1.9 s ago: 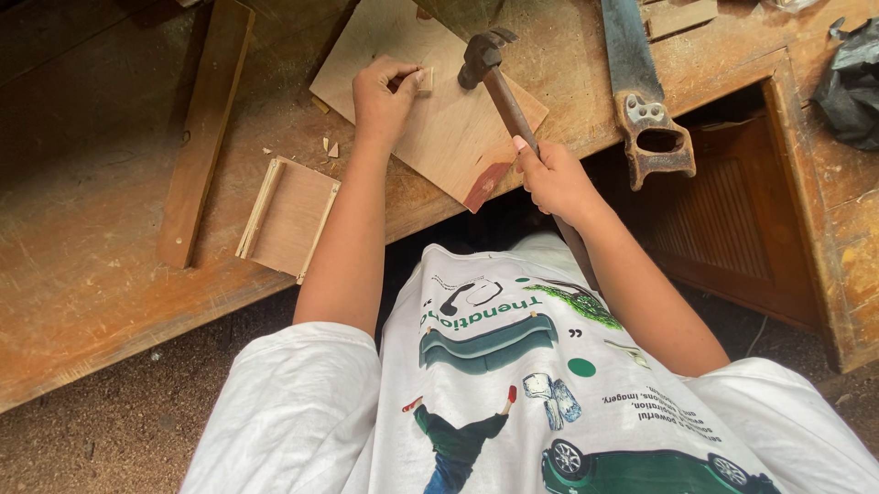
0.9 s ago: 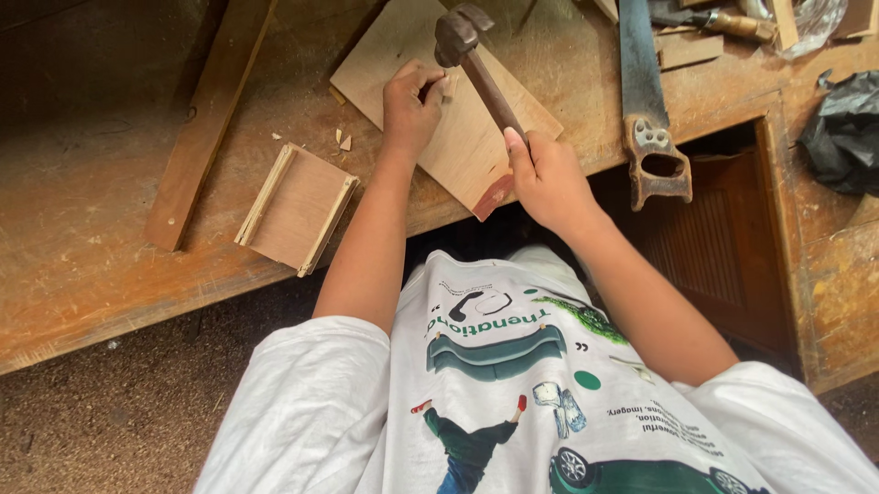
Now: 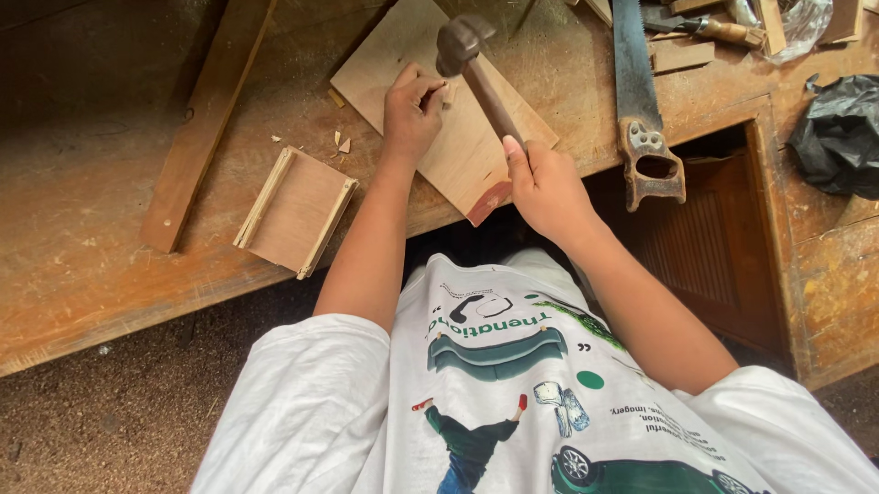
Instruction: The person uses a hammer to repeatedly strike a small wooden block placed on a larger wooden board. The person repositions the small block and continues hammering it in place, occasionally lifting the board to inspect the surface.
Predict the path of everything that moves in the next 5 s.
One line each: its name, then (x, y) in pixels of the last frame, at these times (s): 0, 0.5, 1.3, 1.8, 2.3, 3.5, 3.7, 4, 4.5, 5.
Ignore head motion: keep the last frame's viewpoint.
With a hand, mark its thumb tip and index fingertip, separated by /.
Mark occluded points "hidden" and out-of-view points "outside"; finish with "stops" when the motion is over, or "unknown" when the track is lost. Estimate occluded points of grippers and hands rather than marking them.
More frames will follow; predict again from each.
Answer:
claw hammer with wooden handle: (496, 113) (504, 113) (508, 122) (506, 120) (509, 120) (489, 105) (479, 118) (478, 111) (488, 100) (468, 64)
left hand: (446, 92)/(447, 91) (454, 105)/(448, 92) (447, 101)/(437, 73) (448, 94)/(438, 82) (451, 103)/(435, 71) (449, 114)/(440, 87) (449, 115)/(438, 86) (448, 115)/(436, 95) stops
right hand: (507, 148)/(519, 176) (513, 143)/(519, 176) (520, 148)/(519, 188) (520, 148)/(520, 188) (523, 147)/(520, 187) (495, 137)/(510, 167) (491, 148)/(515, 177) (487, 136)/(511, 166) (499, 132)/(513, 158) (483, 89)/(513, 126)

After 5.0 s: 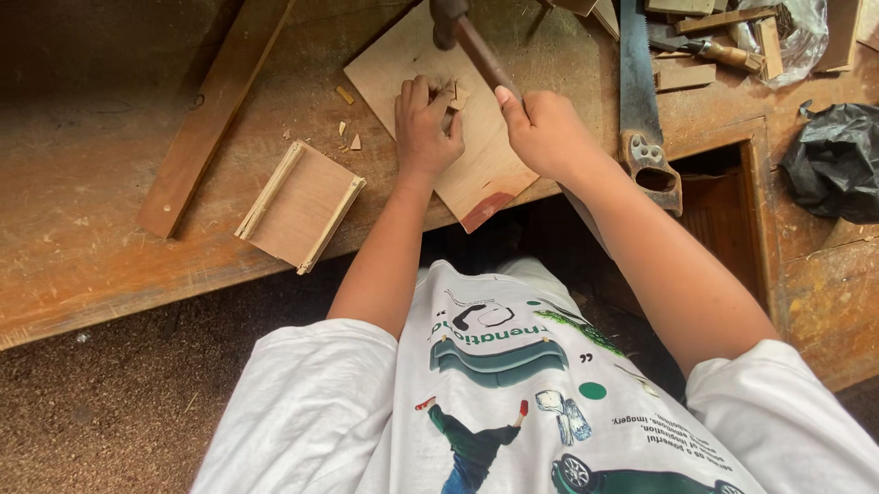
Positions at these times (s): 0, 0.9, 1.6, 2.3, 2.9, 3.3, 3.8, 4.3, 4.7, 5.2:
claw hammer with wooden handle: (488, 67) (530, 112) (510, 136) (501, 128) (510, 90) (509, 115) (497, 107) (492, 97) (505, 120) (519, 134)
right hand: (501, 94)/(527, 133) (542, 140)/(538, 183) (527, 150)/(515, 193) (512, 157)/(531, 184) (522, 134)/(528, 165) (521, 140)/(531, 180) (509, 131)/(528, 166) (505, 127)/(523, 162) (520, 147)/(530, 182) (527, 160)/(527, 200)

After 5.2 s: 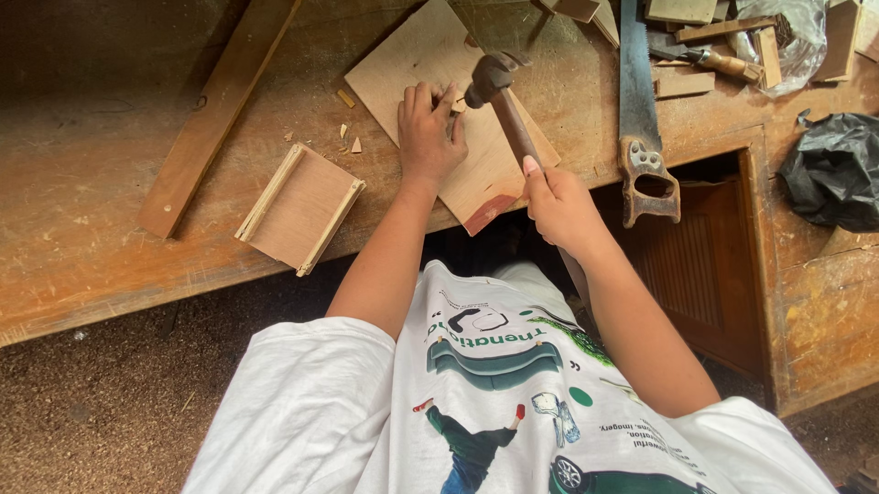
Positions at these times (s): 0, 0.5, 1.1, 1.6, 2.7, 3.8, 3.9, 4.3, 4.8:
claw hammer with wooden handle: (519, 137) (521, 143) (512, 137) (508, 98) (515, 101) (504, 127) (515, 137) (556, 183) (536, 191)
small wooden block with nail: (459, 106) (460, 107) (458, 105) (461, 100) (456, 96) (455, 111) (460, 117) (481, 160) (480, 167)
left hand: (461, 121)/(455, 88) (462, 122)/(456, 89) (464, 121)/(457, 88) (463, 122)/(456, 90) (459, 121)/(450, 90) (458, 126)/(452, 93) (461, 131)/(455, 96) (482, 179)/(480, 146) (487, 174)/(478, 160)
right hand: (527, 163)/(526, 202) (532, 169)/(533, 209) (523, 163)/(526, 199) (520, 126)/(519, 169) (526, 149)/(528, 182) (515, 154)/(522, 192) (522, 166)/(527, 205) (565, 204)/(557, 240) (546, 215)/(543, 252)

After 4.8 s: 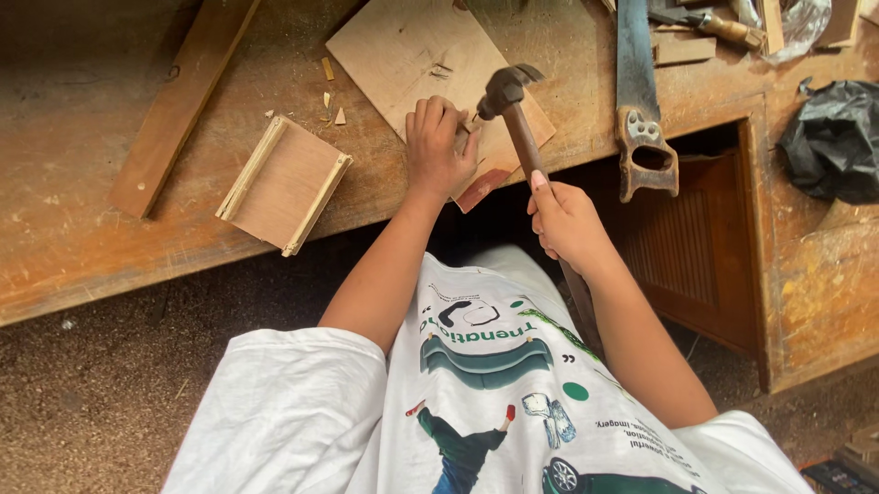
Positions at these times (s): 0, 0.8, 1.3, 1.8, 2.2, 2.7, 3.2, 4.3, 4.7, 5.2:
claw hammer with wooden handle: (526, 148) (511, 144) (505, 158) (524, 154) (528, 148) (539, 166) (525, 154) (507, 147) (524, 148) (521, 148)
small wooden block with nail: (467, 125) (456, 128) (452, 133) (452, 123) (453, 127) (457, 132) (457, 127) (452, 124) (455, 117) (422, 62)
left hand: (475, 133)/(465, 117) (463, 131)/(455, 121) (459, 131)/(450, 121) (464, 129)/(453, 113) (459, 129)/(452, 116) (466, 132)/(453, 107) (461, 129)/(462, 123) (459, 124)/(457, 121) (459, 130)/(447, 114) (429, 74)/(412, 68)
right hand: (536, 173)/(535, 212) (523, 165)/(532, 196) (517, 181)/(536, 198) (532, 181)/(536, 206) (541, 168)/(529, 204) (553, 181)/(545, 215) (538, 178)/(535, 213) (518, 183)/(530, 205) (532, 174)/(540, 206) (526, 176)/(535, 207)

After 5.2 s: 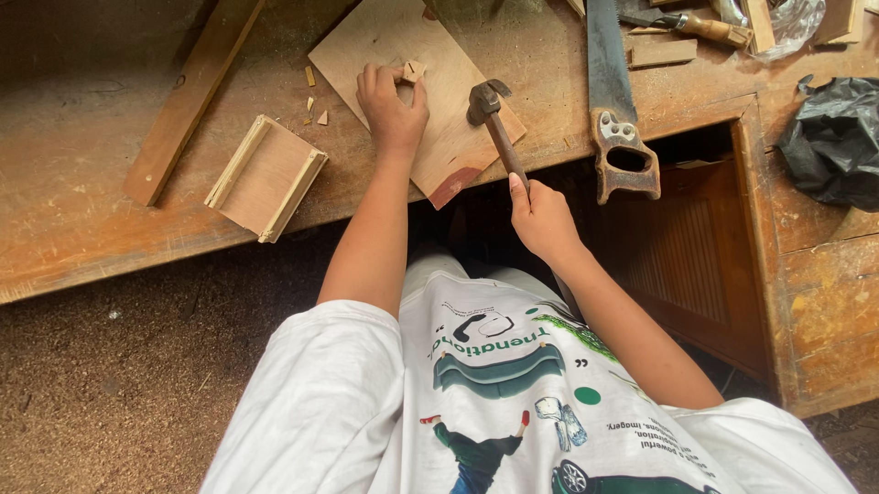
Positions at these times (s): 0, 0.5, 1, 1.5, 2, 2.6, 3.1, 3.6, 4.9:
claw hammer with wooden handle: (507, 151) (463, 87) (445, 76) (436, 101) (423, 90) (419, 38) (414, 51) (414, 52) (410, 62)
small wooden block with nail: (413, 73) (407, 82) (412, 80) (411, 90) (409, 90) (408, 87) stops
right hand: (512, 178)/(523, 209) (474, 112)/(493, 142) (453, 110)/(486, 140) (444, 120)/(484, 147) (434, 103)/(476, 128) (444, 77)/(481, 107) (436, 85)/(475, 111) (431, 76)/(473, 109) (428, 86)/(475, 113)

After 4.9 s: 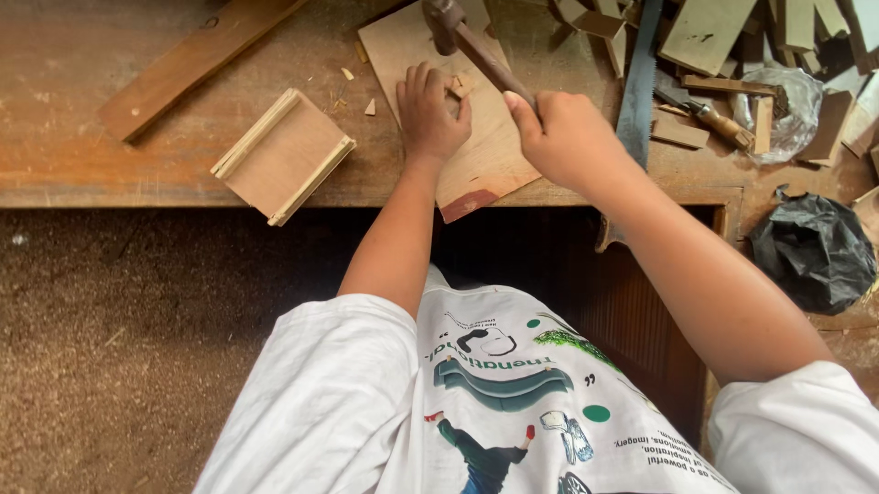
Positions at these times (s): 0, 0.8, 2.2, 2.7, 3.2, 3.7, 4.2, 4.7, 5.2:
claw hammer with wooden handle: (496, 74) (502, 96) (500, 117) (511, 103) (503, 119) (507, 93) (537, 136) (637, 190) (611, 218)
left hand: (466, 103)/(450, 86) (465, 102)/(447, 92) (465, 105)/(450, 92) (468, 102)/(451, 88) (464, 106)/(447, 83) (466, 105)/(444, 78) (466, 99)/(451, 74) (474, 96)/(449, 72) (469, 84)/(448, 62)
right hand: (510, 104)/(539, 142) (505, 126)/(531, 157) (511, 142)/(537, 174) (517, 138)/(540, 169) (512, 141)/(536, 174) (514, 132)/(535, 162) (548, 171)/(554, 206) (633, 216)/(610, 255) (612, 233)/(595, 270)

